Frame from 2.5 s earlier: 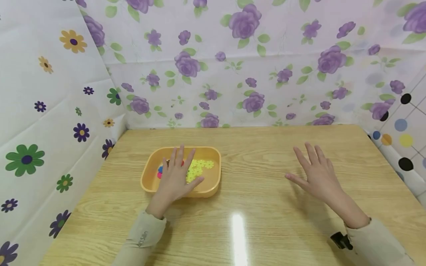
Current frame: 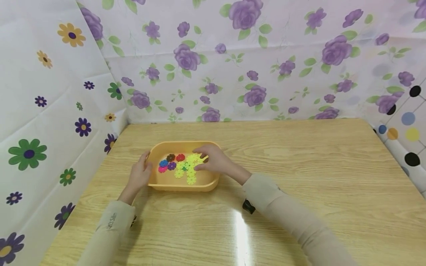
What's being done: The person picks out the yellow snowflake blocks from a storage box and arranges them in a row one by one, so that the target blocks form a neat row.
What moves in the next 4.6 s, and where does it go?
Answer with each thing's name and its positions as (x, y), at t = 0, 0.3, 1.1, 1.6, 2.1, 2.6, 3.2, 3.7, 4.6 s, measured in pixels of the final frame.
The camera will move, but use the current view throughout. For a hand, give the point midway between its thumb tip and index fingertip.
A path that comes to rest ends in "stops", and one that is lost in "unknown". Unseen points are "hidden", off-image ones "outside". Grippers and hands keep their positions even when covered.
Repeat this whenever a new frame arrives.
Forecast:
yellow snowflake block: (187, 165) (187, 165) (187, 165) (187, 165) (189, 163) (190, 162) (188, 161) (194, 158) (220, 147)
right hand: (192, 159) (187, 162) (187, 165) (187, 168) (189, 168) (187, 166) (182, 164) (189, 160) (215, 144)

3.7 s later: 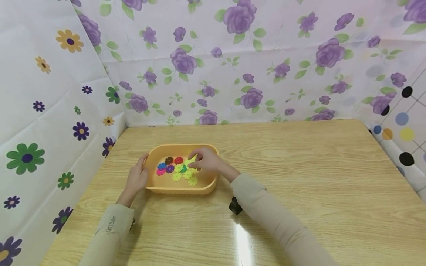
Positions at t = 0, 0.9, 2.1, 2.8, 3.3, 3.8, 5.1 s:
yellow snowflake block: (191, 160) (216, 148) (232, 152) stops
right hand: (186, 162) (212, 146) (228, 151) (231, 145) (224, 145) (212, 148) (182, 166)

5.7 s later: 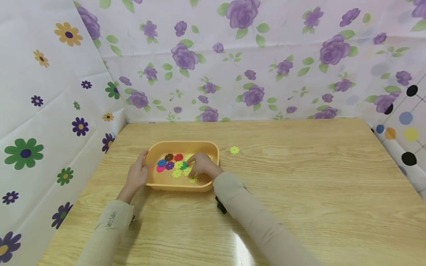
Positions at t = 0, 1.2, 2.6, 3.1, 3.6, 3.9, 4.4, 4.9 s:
yellow snowflake block: (187, 171) (188, 172) (183, 168) (181, 161) (184, 150) (186, 146) (192, 142) (204, 139)
right hand: (186, 169) (189, 171) (185, 165) (184, 161) (186, 151) (188, 147) (194, 143) (205, 140)

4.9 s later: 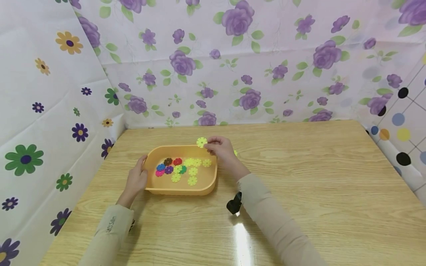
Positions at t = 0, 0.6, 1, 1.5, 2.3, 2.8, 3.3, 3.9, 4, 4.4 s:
yellow snowflake block: (202, 142) (222, 141) (234, 143) (241, 150) (245, 153) stops
right hand: (203, 143) (223, 142) (235, 143) (242, 149) (238, 142) (211, 147) (191, 157) (186, 160) (185, 161) (176, 165)

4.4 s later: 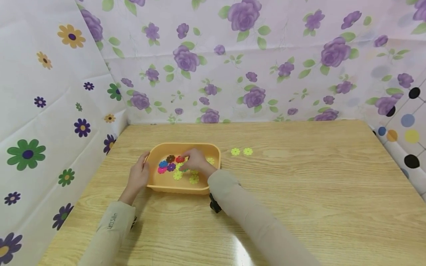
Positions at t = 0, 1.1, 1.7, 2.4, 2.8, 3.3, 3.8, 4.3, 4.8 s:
yellow snowflake block: (180, 167) (180, 167) (180, 167) (179, 167) (176, 168) (176, 165) (182, 161) (196, 156) (213, 150)
left hand: (148, 156) (148, 156) (147, 156) (147, 156) (147, 156) (148, 156) (153, 162) (154, 166) unknown
right hand: (178, 163) (178, 165) (180, 166) (181, 166) (178, 166) (177, 162) (183, 159) (197, 154) (215, 148)

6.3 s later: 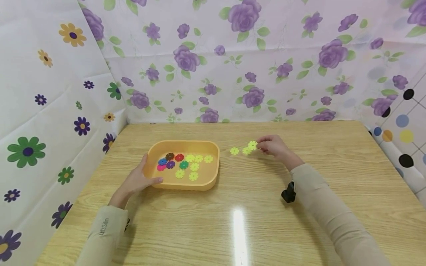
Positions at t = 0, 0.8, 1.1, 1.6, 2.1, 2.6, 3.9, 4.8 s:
yellow snowflake block: (252, 146) (258, 150) stops
right hand: (253, 144) (259, 148) (260, 148) (258, 145) (247, 147) (234, 147) (196, 151) (177, 164)

